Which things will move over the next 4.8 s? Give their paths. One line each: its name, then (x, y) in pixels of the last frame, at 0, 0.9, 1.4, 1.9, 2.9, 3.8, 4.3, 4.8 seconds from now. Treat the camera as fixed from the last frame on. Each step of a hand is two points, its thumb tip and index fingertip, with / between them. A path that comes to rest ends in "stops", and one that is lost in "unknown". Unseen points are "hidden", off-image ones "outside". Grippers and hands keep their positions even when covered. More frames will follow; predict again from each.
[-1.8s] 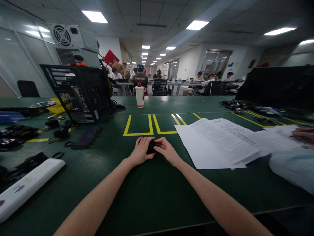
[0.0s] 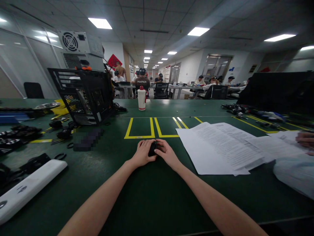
black computer mouse: (153, 149) (157, 143) (164, 150) (88, 187) (58, 199) (41, 215) (49, 212) (56, 209)
left hand: (156, 156)/(156, 141) (162, 149)/(157, 138) (169, 157)/(166, 143) (95, 189)/(102, 176) (65, 200)/(72, 184) (50, 214)/(58, 197) unknown
right hand: (157, 151)/(157, 141) (168, 144)/(168, 140) (166, 149)/(164, 146) (165, 168)/(161, 161) (190, 180)/(188, 173) (189, 180)/(188, 173) (189, 180)/(187, 174) (188, 180)/(186, 175)

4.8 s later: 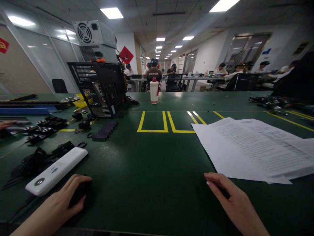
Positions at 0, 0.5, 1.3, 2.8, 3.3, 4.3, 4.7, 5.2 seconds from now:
black computer mouse: (80, 192) (152, 147) (170, 142) stops
left hand: (85, 193)/(90, 179) (155, 152)/(157, 142) (174, 148)/(173, 134) (175, 151)/(175, 135) (176, 150)/(174, 135) (173, 150)/(174, 135) stops
right hand: (210, 184)/(206, 177) (172, 160)/(167, 154) (176, 144)/(173, 136) (177, 143)/(174, 138) (176, 143)/(175, 139) (175, 146)/(174, 138) (176, 142)/(173, 136) (175, 142)/(173, 136)

